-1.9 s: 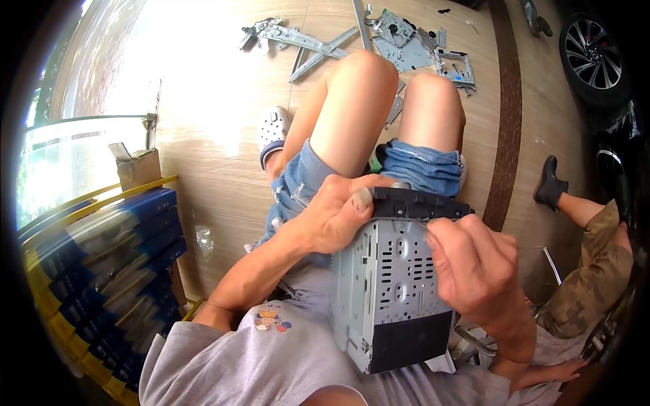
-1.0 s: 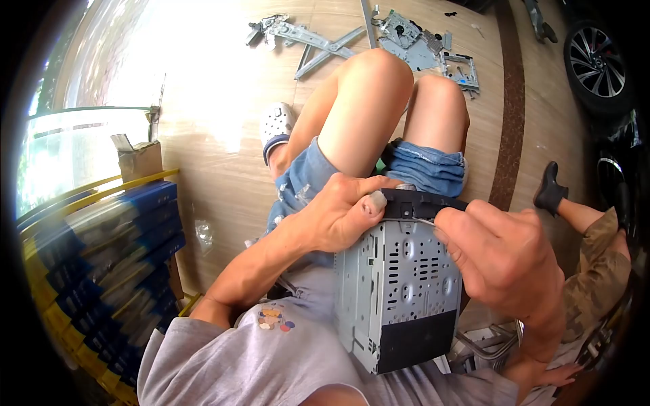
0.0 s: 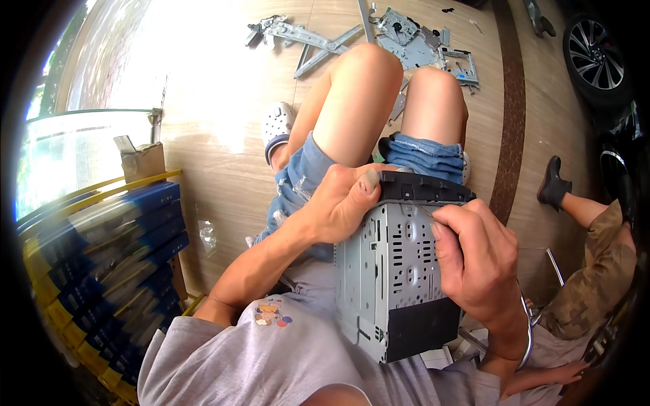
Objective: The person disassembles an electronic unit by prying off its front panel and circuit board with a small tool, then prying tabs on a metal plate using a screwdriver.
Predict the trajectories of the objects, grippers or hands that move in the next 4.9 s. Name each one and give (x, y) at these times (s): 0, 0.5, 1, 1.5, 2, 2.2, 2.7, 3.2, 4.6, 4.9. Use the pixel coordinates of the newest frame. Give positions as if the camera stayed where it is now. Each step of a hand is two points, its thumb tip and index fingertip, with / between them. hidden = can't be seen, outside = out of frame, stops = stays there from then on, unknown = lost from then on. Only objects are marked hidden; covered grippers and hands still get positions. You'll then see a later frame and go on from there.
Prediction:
silver metal car stereo chassis: (396, 276) (394, 268) (390, 281) (389, 272) (386, 277) (386, 282) (412, 283) (411, 269) (380, 253) (378, 255)
black front panel with green circuit board: (411, 188) (408, 177) (400, 190) (388, 180) (386, 191) (384, 195) (408, 194) (395, 189) (374, 189) (376, 194)
small flathead screwdriver: (432, 215) (430, 200) (420, 215) (408, 197) (414, 200) (425, 201) (454, 213) (442, 202) (428, 205) (420, 200)
left hand: (371, 176)/(401, 179) (373, 158)/(368, 188) (369, 187)/(387, 192) (351, 174)/(387, 172) (348, 171)/(389, 174) (390, 247)/(375, 160) (394, 238)/(362, 142) (409, 338)/(425, 288) (399, 350)/(417, 318) (407, 345)/(423, 321)
right hand: (439, 231)/(445, 217) (436, 213)/(441, 203) (432, 226)/(435, 221) (425, 201)/(424, 195) (426, 210)/(429, 201) (435, 215)/(437, 204) (463, 223)/(464, 214) (452, 214)/(453, 202) (436, 215)/(440, 209) (432, 206)/(432, 203)

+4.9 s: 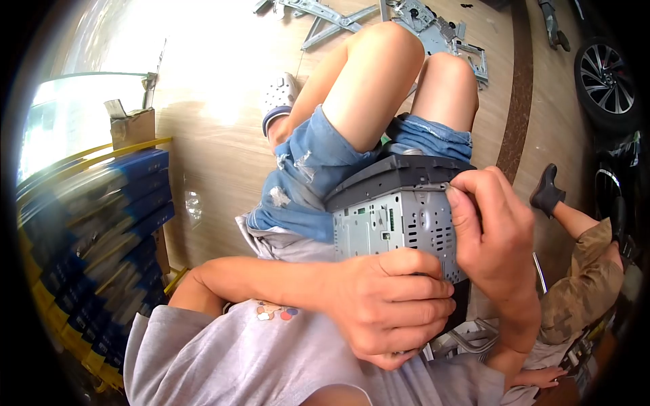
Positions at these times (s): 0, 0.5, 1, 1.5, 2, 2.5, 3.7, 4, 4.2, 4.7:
silver metal car stereo chassis: (396, 241) (393, 245) (387, 245) (388, 247) (387, 247) (385, 248) (388, 252) (401, 256) (403, 261) (406, 258)
black front panel with green circuit board: (399, 175) (393, 180) (392, 179) (396, 181) (395, 181) (393, 181) (381, 190) (397, 196) (403, 198) (408, 195)
small flathead screwdriver: (447, 187) (446, 189) (450, 197) (447, 208) (441, 210) (432, 205) (432, 195) (469, 203) (473, 213) (474, 214)
left hand: (423, 339)/(437, 314) (415, 345)/(431, 319) (418, 346)/(436, 317) (422, 347)/(439, 319) (423, 344)/(439, 318) (422, 343)/(440, 316) (409, 350)/(431, 321) (436, 345)/(445, 321) (435, 344)/(443, 325) (429, 343)/(442, 325)
right hand: (458, 194)/(460, 191) (461, 197)/(464, 194) (457, 209)/(460, 201) (455, 219)/(461, 213) (448, 218)/(453, 210) (437, 214)/(441, 203) (446, 201)/(447, 194) (470, 210)/(478, 203) (473, 219)/(483, 211) (474, 225)/(481, 220)

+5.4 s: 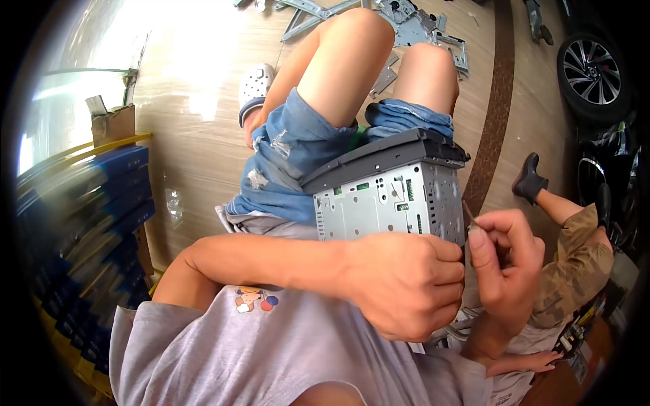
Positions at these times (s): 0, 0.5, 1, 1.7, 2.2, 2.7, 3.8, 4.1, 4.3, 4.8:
silver metal car stereo chassis: (389, 223) (383, 228) (382, 232) (382, 234) (378, 232) (376, 228) (372, 221) (372, 222) (373, 220) (382, 221)
black front panel with green circuit board: (386, 157) (383, 159) (382, 163) (378, 168) (376, 167) (376, 160) (360, 161) (361, 163) (360, 159) (371, 159)
small flathead screwdriver: (471, 219) (445, 178) (443, 181) (442, 179) (434, 177) (430, 169) (418, 154) (424, 158) (419, 151) (433, 146)
left hand: (417, 316)/(434, 296) (419, 323)/(433, 299) (416, 325)/(431, 304) (415, 330)/(434, 302) (415, 330)/(431, 302) (409, 325)/(431, 301) (409, 327)/(425, 295) (412, 325)/(425, 298) (416, 325)/(426, 298) (431, 318)/(433, 298)
right hand: (477, 230)/(481, 227) (454, 193)/(456, 181) (453, 194)/(458, 181) (465, 202)/(455, 175) (443, 189)/(445, 170) (453, 191)/(442, 166) (441, 173)/(429, 157) (462, 183)/(432, 150) (440, 167)/(429, 150) (465, 171)/(447, 146)

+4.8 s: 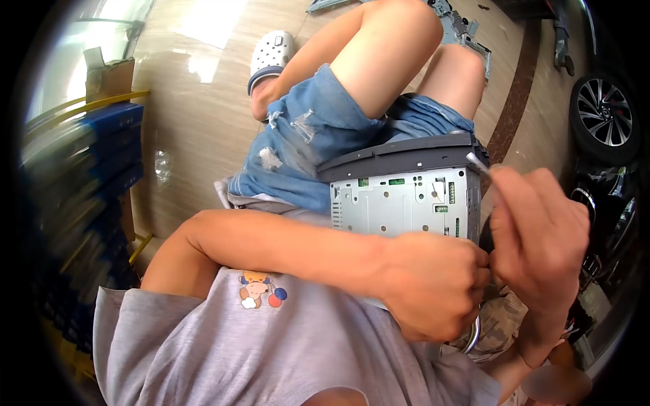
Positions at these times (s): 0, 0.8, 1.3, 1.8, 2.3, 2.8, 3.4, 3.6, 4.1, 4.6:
silver metal car stereo chassis: (403, 223) (402, 225) (399, 226) (398, 226) (400, 230) (403, 230) (408, 233) (409, 237) (407, 232) (428, 235)
black front panel with green circuit board: (402, 157) (401, 159) (400, 161) (394, 160) (397, 164) (401, 163) (410, 167) (411, 170) (416, 139) (412, 134)
small flathead screwdriver: (484, 168) (468, 177) (463, 175) (453, 166) (440, 175) (438, 173) (433, 187) (426, 191) (357, 170) (513, 140)
left hand: (440, 324)/(443, 305) (440, 323)/(448, 300) (438, 325)/(445, 302) (432, 327)/(441, 304) (432, 322)/(434, 312) (436, 317)/(434, 306) (446, 311)/(447, 305) (446, 313)/(445, 308) (469, 306)/(471, 301) (461, 314)/(458, 306)
right hand: (506, 199)/(502, 174) (502, 212)/(488, 178) (499, 215)/(480, 177) (484, 194)/(477, 173) (460, 187)/(460, 183) (464, 192)/(469, 186) (451, 195)/(467, 205) (444, 201)/(454, 204) (386, 181)/(381, 180) (507, 155)/(515, 152)

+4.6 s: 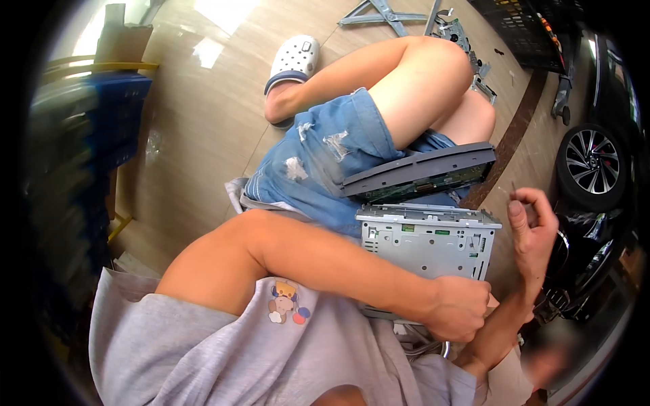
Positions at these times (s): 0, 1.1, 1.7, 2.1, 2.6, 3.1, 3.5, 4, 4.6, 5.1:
silver metal car stereo chassis: (427, 259) (420, 289) (403, 285) (408, 294) (424, 313) (441, 346) (444, 344) (451, 336) (447, 355) (448, 352)
black front panel with green circuit board: (421, 175) (421, 175) (428, 167) (427, 162) (445, 158) (510, 184) (515, 174) (494, 122) (577, 188) (585, 223)
small flathead screwdriver: (515, 191) (494, 238) (492, 234) (497, 248) (509, 285) (519, 345) (521, 351) (522, 348) (483, 372) (491, 363)
left hand: (450, 329)/(447, 322) (435, 288)/(463, 248) (412, 186)/(407, 143) (435, 171)/(418, 138) (460, 171)/(451, 143) (523, 219)/(527, 162) (534, 211)/(529, 152) (521, 108)/(501, 90) (597, 186)/(593, 172) (607, 225)/(606, 206)
right hand: (509, 203)/(514, 200) (483, 264)/(472, 233) (489, 244)/(474, 237) (492, 260)/(480, 253) (503, 298)/(493, 293) (506, 362)/(497, 355) (504, 373)/(499, 362) (496, 368)/(494, 355) (444, 380)/(456, 366) (454, 368)/(465, 361)

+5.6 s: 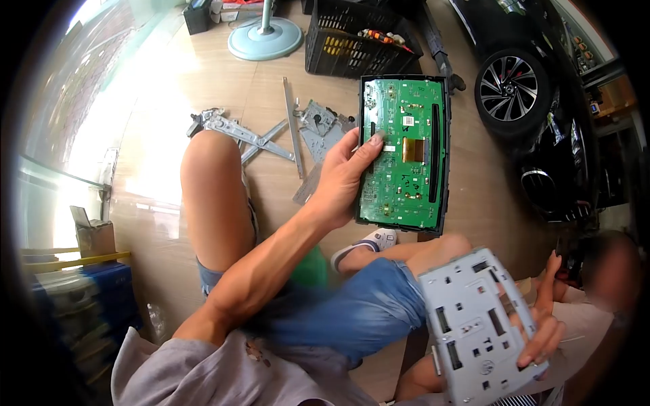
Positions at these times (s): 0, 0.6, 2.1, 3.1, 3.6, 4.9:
silver metal car stereo chassis: (477, 330) (504, 250) (501, 223) (477, 168) (442, 170) (400, 165)
black front panel with green circuit board: (404, 153) (356, 172) (365, 173) (365, 173) hidden hidden
small flathead screwdriver: hidden hidden (566, 209) (540, 137) (516, 96) (461, 103)
left hand: (380, 137)/(387, 132) (344, 163)/(347, 165) (400, 179)/(398, 189) (409, 141)/(446, 173) (381, 156)/(413, 169) (341, 184)/(359, 184)
right hand: (509, 365)/(511, 346) (523, 268)/(517, 254) (559, 235)/(551, 225) (558, 148)/(539, 137) (520, 141)/(495, 106) (463, 108)/(448, 131)

